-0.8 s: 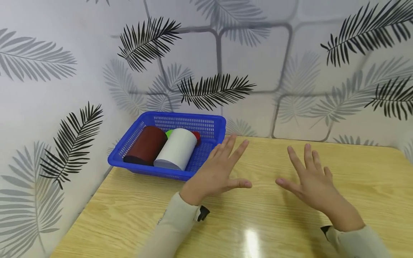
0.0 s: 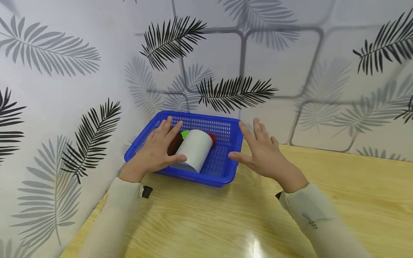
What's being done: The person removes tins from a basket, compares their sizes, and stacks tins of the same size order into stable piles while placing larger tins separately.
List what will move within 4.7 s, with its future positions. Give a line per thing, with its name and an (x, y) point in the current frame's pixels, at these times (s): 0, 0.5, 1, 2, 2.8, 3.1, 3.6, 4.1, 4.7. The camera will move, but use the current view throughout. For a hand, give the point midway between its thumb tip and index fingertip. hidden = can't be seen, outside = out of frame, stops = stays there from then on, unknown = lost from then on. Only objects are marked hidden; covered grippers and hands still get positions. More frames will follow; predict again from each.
large white tin: (193, 150) (193, 150) (193, 150) (191, 153) (183, 150) (186, 142) (222, 128) (238, 136) (288, 159)
left hand: (187, 138) (155, 137) (150, 141) unknown
right hand: (234, 137) (202, 115) (194, 120) (192, 133) (185, 138) (187, 125) (225, 108) (246, 120) (293, 142)

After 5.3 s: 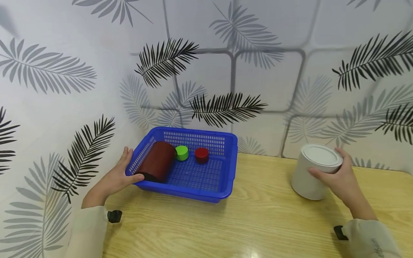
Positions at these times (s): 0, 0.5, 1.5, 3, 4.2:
right hand: (316, 155) (320, 155) (249, 131) (177, 143) (176, 146)

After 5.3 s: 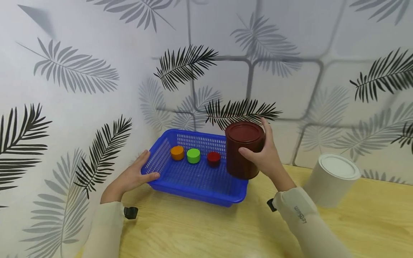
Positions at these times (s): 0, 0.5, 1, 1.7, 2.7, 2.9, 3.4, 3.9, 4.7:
large dark brown tin: (243, 150) (260, 158) (301, 187) (345, 217) (355, 218) stops
right hand: (248, 131) (263, 144) (303, 171) (347, 203) (356, 180) (323, 164) (242, 134) (210, 128) (211, 160)

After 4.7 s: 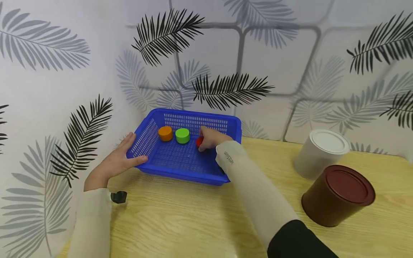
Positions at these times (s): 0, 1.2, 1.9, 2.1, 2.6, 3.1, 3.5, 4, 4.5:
small red tin: (200, 143) (256, 140) (261, 152) (259, 155) stops
small green tin: (183, 135) (183, 135) (183, 135) (183, 135) (183, 135) (183, 135) (183, 135) (182, 140) (185, 144)
right hand: (201, 141) (251, 137) (257, 146) (260, 138) (216, 112) (201, 132) (189, 132) (185, 138) (188, 140)

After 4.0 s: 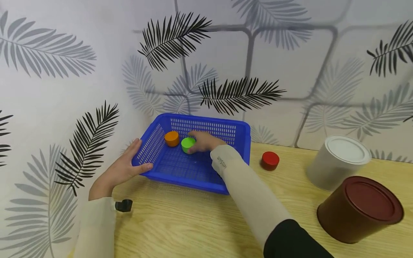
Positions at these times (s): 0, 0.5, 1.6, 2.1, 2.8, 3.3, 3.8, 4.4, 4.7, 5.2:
small green tin: (188, 145) (192, 149) (243, 152) (276, 149) (271, 152) stops
right hand: (191, 143) (194, 145) (240, 148) (272, 145) (269, 150) (268, 150) (269, 150) (262, 133) (231, 118) (203, 127)

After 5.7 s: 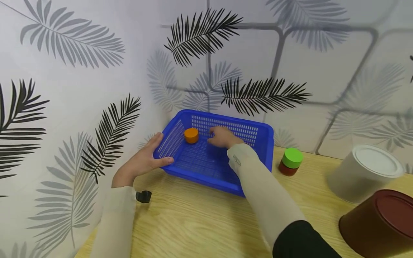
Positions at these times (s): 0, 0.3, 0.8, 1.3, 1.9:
small orange tin: (191, 135) (189, 135) (184, 157) (243, 141) hidden
right hand: (209, 136) (192, 137) (187, 152) (239, 135) unknown

